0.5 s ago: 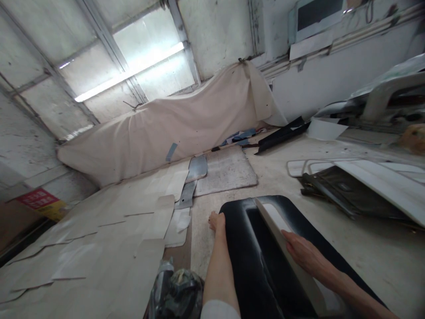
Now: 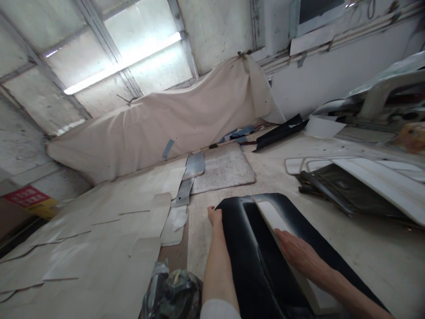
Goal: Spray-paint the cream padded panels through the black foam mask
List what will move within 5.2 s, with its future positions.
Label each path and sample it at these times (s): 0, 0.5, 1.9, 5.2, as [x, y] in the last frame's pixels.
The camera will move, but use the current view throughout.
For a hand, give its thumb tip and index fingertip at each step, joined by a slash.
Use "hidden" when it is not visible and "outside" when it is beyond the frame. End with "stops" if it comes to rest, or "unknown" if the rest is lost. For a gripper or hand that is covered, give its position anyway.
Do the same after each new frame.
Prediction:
cream padded panel with olive backing: [292, 248] [293, 249] [292, 247] [283, 239]
left hand: [220, 206]/[215, 207] [225, 203]/[221, 197] [242, 204]/[238, 196] [242, 195]/[239, 195]
right hand: [284, 242]/[275, 237] [285, 242]/[276, 238] [285, 241]/[276, 235] [290, 251]/[278, 232]

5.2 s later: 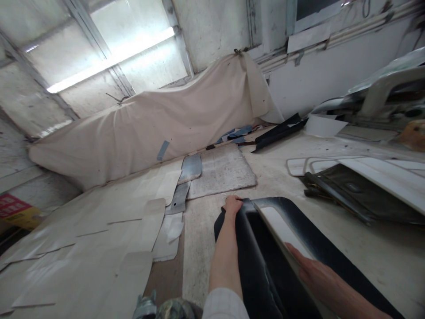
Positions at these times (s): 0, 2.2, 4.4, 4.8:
black foam mask sheet: [253, 270] [256, 273] outside outside
cream padded panel with olive backing: [292, 253] [290, 250] hidden [308, 268]
left hand: [243, 201]/[239, 200] [242, 198]/[238, 199] outside outside
right hand: [302, 269]/[286, 244] [293, 274]/[275, 250] unknown

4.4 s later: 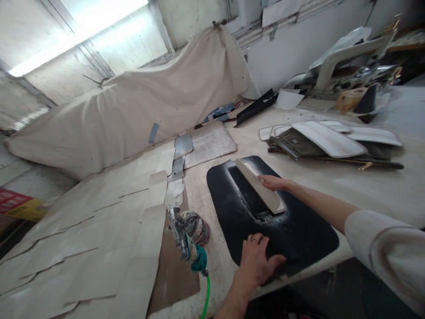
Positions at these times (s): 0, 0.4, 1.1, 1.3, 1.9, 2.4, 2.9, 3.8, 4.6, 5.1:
black foam mask sheet: [238, 219] [236, 216] [235, 219] [235, 220] [235, 218] [231, 216] [235, 207] [241, 214] [240, 218] [236, 215]
cream padded panel with olive backing: hidden [261, 187] [260, 187] [257, 188] [257, 188] [258, 190] [258, 189] [257, 185] [253, 185] [252, 187]
left hand: [285, 263]/[272, 241] [272, 257]/[271, 252] [275, 268]/[279, 264] [274, 265]/[280, 261] [284, 277]/[272, 244] [269, 247]/[260, 228] [217, 181]/[213, 175] [222, 164]/[219, 166] stops

